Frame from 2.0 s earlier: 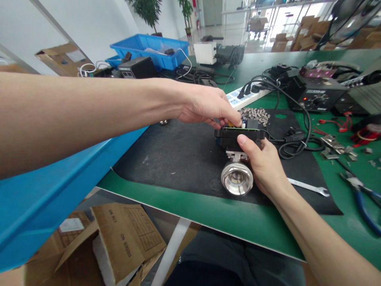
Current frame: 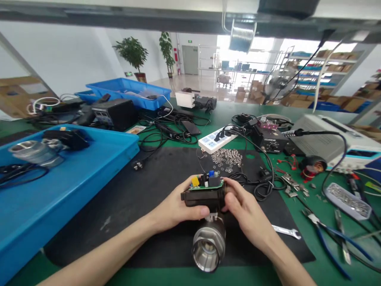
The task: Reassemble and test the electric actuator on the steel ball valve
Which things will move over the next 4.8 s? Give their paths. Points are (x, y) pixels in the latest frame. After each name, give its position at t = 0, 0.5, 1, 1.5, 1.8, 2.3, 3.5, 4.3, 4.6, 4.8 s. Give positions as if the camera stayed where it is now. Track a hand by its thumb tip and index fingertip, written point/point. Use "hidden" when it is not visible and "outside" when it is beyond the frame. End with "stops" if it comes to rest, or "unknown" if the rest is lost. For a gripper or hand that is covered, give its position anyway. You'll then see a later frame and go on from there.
steel ball valve with black electric actuator: (207, 216) (197, 212) (189, 203) (189, 199) (189, 197) (191, 197) (195, 201) (194, 201) (194, 201) (190, 206)
black power plug with cord: (265, 172) (264, 173) (265, 153) (213, 138) (212, 139) (212, 142) (209, 142) stops
left hand: (211, 212)/(212, 180) (196, 213)/(197, 174) (190, 197)/(189, 171) (189, 193)/(187, 170) (189, 192)/(188, 169) (192, 191)/(190, 170) (194, 189)/(192, 171) (194, 190)/(192, 172) (193, 191)/(191, 171) (191, 199)/(190, 171)
right hand: (227, 192)/(222, 180) (257, 174)/(268, 187) (254, 159)/(266, 157) (209, 136)/(213, 136) (208, 138)/(214, 137) (209, 141)/(214, 141) (207, 142)/(213, 141) (206, 141)/(213, 140) (206, 141)/(213, 139) (206, 142)/(210, 137)

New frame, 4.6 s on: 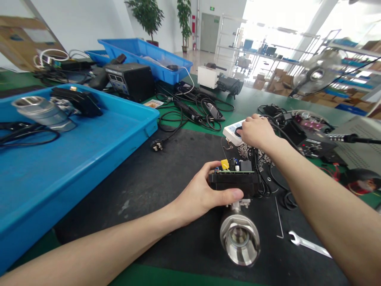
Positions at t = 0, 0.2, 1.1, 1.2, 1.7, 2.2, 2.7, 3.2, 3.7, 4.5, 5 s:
steel ball valve with black electric actuator: (236, 204) (236, 211) (235, 217) (234, 217) (236, 215) stops
left hand: (242, 195)/(227, 164) (244, 206)/(228, 165) (244, 218)/(229, 165) (244, 216)/(229, 165) (244, 214)/(229, 166) stops
right hand: (238, 130)/(244, 129) (239, 131)/(243, 126) (232, 169)/(232, 173) (230, 168)/(233, 173) (231, 168)/(233, 172) (230, 166)/(232, 172) (229, 167)/(232, 172) (231, 166)/(233, 172) (228, 166)/(232, 172) stops

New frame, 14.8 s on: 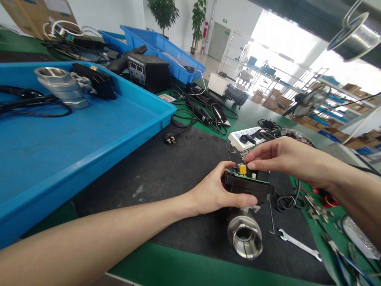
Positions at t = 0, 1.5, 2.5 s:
right hand: (250, 167)/(245, 165) (253, 165)/(248, 163) (242, 135)/(245, 135)

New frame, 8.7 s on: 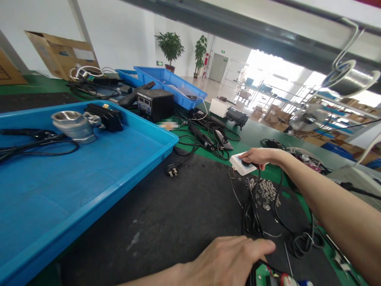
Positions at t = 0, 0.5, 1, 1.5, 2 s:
black power plug with cord: (246, 162) (246, 162) (261, 153) (329, 224) (330, 234)
right hand: (242, 162)/(239, 160) (239, 162)/(243, 163) (259, 151)/(259, 146) (321, 231)/(333, 227) (324, 235)/(331, 236)

